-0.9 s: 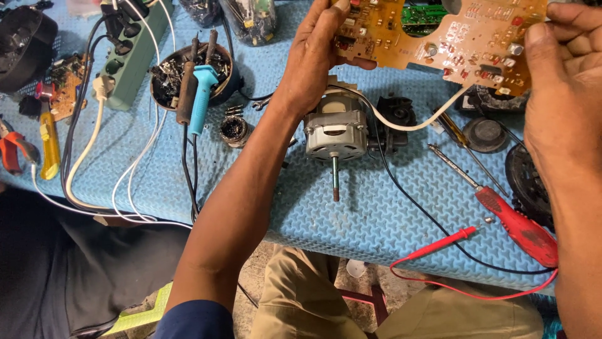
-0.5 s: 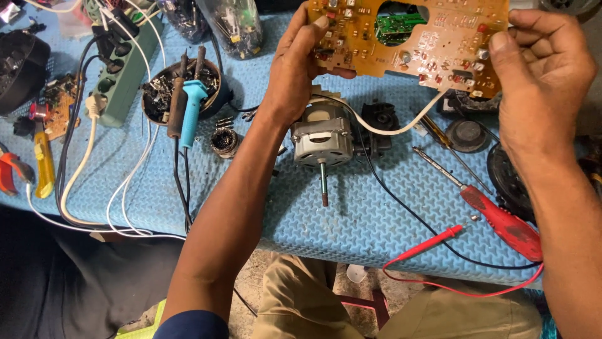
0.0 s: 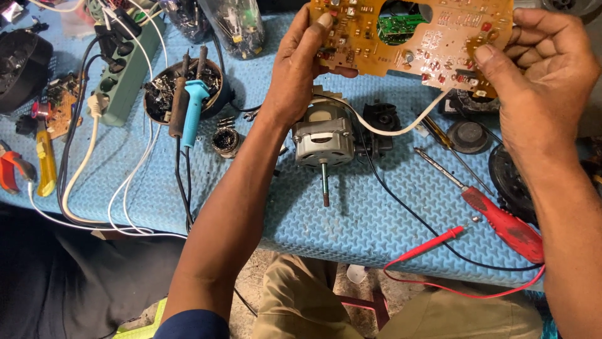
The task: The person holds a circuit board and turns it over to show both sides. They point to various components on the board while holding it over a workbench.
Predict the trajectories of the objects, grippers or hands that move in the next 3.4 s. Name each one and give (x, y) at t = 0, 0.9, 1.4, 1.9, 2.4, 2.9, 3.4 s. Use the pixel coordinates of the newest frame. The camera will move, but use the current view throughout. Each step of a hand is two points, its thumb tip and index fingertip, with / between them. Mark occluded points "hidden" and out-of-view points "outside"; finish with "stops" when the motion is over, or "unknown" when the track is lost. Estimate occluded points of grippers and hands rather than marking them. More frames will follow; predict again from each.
left hand: (322, 29)/(335, 2) (322, 23)/(336, 1) (322, 16)/(340, 8) (320, 16)/(338, 12) (325, 16)/(341, 7) stops
right hand: (482, 49)/(519, 18) (477, 49)/(515, 18) (472, 52)/(507, 21) (474, 52)/(506, 21) (476, 52)/(511, 19) stops

